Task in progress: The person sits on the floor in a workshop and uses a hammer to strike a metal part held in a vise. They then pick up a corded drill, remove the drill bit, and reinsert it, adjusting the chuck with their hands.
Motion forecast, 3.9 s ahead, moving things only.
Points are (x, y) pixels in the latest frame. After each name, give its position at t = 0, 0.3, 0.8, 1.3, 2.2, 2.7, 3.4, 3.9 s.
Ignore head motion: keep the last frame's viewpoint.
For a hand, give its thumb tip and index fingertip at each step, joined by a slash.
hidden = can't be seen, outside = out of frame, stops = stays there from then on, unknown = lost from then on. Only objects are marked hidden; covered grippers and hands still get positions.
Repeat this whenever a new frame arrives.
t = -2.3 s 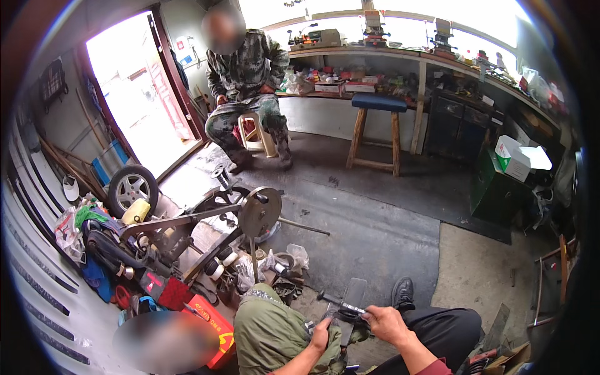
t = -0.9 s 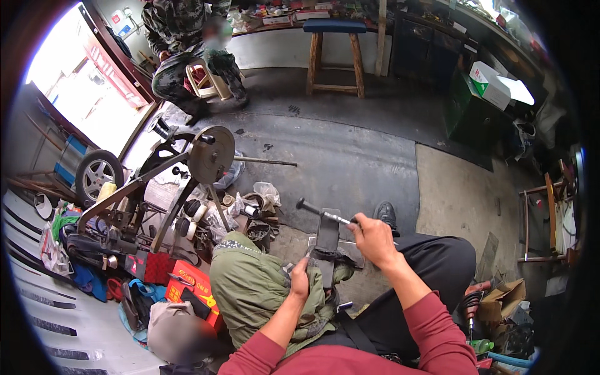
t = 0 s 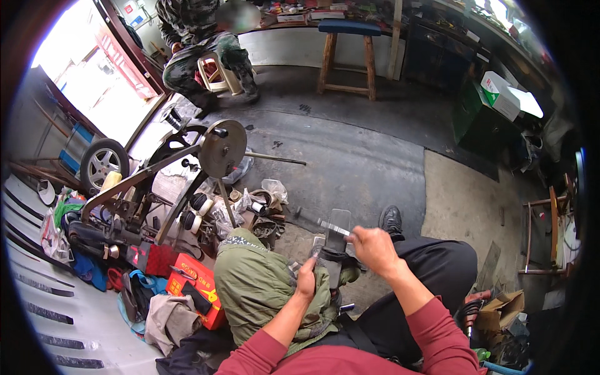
metal shears with black handle: (339, 231) (348, 213) (342, 233) (333, 246) (340, 234) (347, 215) (338, 241) (346, 220)
right hand: (349, 237)/(357, 239) (355, 226)/(363, 229) (352, 235)/(361, 237) (350, 244)/(358, 245) (353, 238)/(361, 241) (358, 229)/(364, 232) (354, 245)/(358, 245) (359, 233)/(365, 234)

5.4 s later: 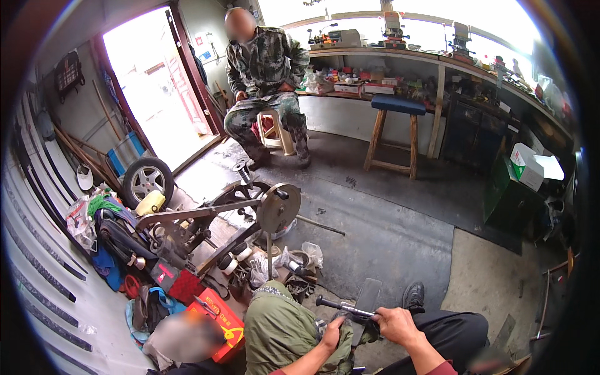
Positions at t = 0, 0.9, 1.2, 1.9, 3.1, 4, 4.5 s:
metal shears with black handle: (359, 312) (372, 295) (359, 312) (366, 308) (364, 309) (382, 288) (376, 293)
right hand: (377, 313)/(381, 314) (383, 305)/(386, 306) (376, 316)/(381, 317) (380, 311)/(382, 313) (375, 313)/(383, 312) (392, 299)/(397, 300) (384, 302)/(390, 305)

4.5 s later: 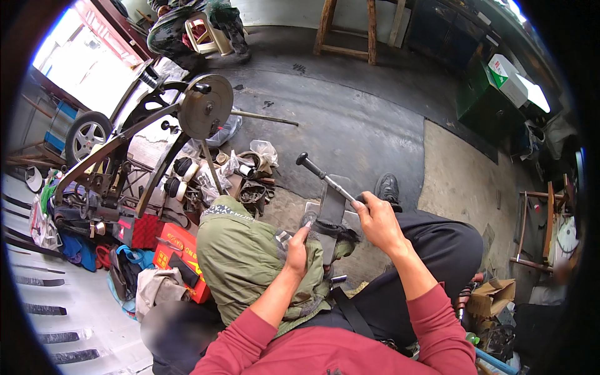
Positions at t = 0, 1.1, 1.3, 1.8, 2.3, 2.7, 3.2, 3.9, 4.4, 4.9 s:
metal shears with black handle: (344, 192) (347, 190) (345, 191) (344, 193) (356, 194) (362, 199) (358, 201) stops
right hand: (356, 204)/(363, 206) (358, 197)/(356, 209) (356, 197)/(356, 208) (354, 200)/(342, 201) (361, 193)/(346, 200) (367, 191)/(352, 204) (360, 197)/(349, 201) (368, 189)/(351, 209) (362, 197)/(347, 201) (358, 205)/(346, 198)

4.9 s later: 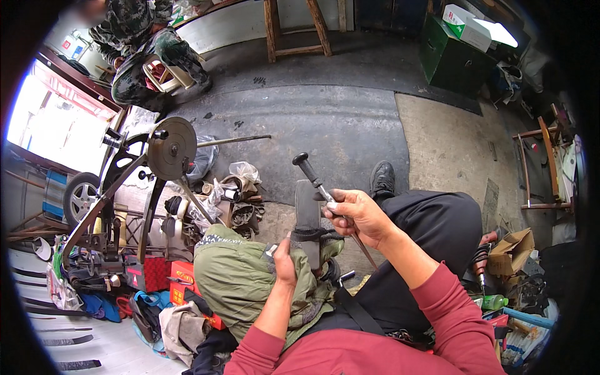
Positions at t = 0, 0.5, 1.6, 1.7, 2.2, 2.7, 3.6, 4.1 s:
metal shears with black handle: (331, 202) (331, 204) (332, 206) (332, 206) (327, 211) (324, 215) stops
right hand: (331, 204)/(319, 200) (330, 195)/(319, 208) (336, 202)/(320, 201) (333, 203)/(320, 201) (324, 211)/(321, 210) (326, 209)/(320, 211) (325, 211)/(316, 211) (328, 211)/(315, 215)

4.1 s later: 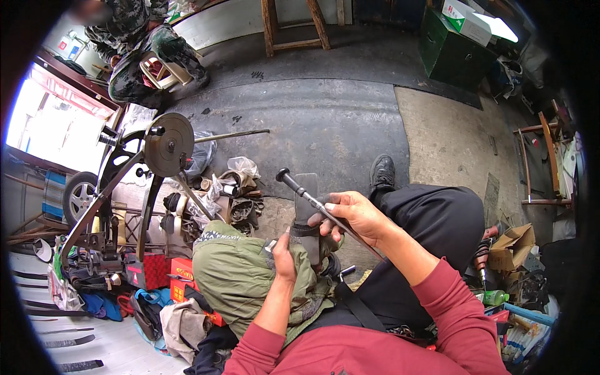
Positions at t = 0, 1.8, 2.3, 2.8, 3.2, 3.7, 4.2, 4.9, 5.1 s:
metal shears with black handle: (326, 212) (329, 209) (328, 208) (325, 208) (324, 202) (318, 205) (321, 199) (317, 207) (319, 179)
left hand: (284, 231)/(298, 223) (291, 231)/(304, 222) (291, 230)/(306, 222) (290, 230)/(304, 221) (292, 230)/(306, 222) (294, 228)/(308, 219) (298, 227)/(313, 220) stops
right hand: (327, 205)/(315, 209) (344, 211)/(355, 206) (341, 212)/(348, 202) (335, 211)/(344, 204) (334, 205)/(347, 202) (329, 210)/(338, 204) (333, 200)/(345, 199) (333, 202)/(339, 201) (333, 189)/(343, 188)

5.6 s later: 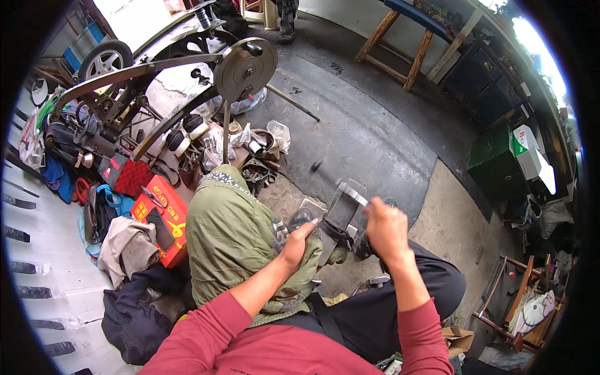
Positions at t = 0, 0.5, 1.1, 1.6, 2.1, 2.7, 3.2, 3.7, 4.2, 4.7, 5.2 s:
metal shears with black handle: (357, 197) (339, 215) (349, 202) (354, 197) (348, 204) (362, 189) (339, 217) (365, 187) (337, 218) (360, 192) (342, 215)
right hand: (365, 213)/(370, 216) (354, 218)/(365, 221) (362, 212)/(369, 216) (363, 213)/(371, 217) (362, 213)/(369, 216) (366, 210)/(374, 215) (354, 219)/(363, 221) (369, 206)/(376, 210) (352, 220)/(360, 225) (362, 210)/(370, 217) (355, 219)/(365, 223)

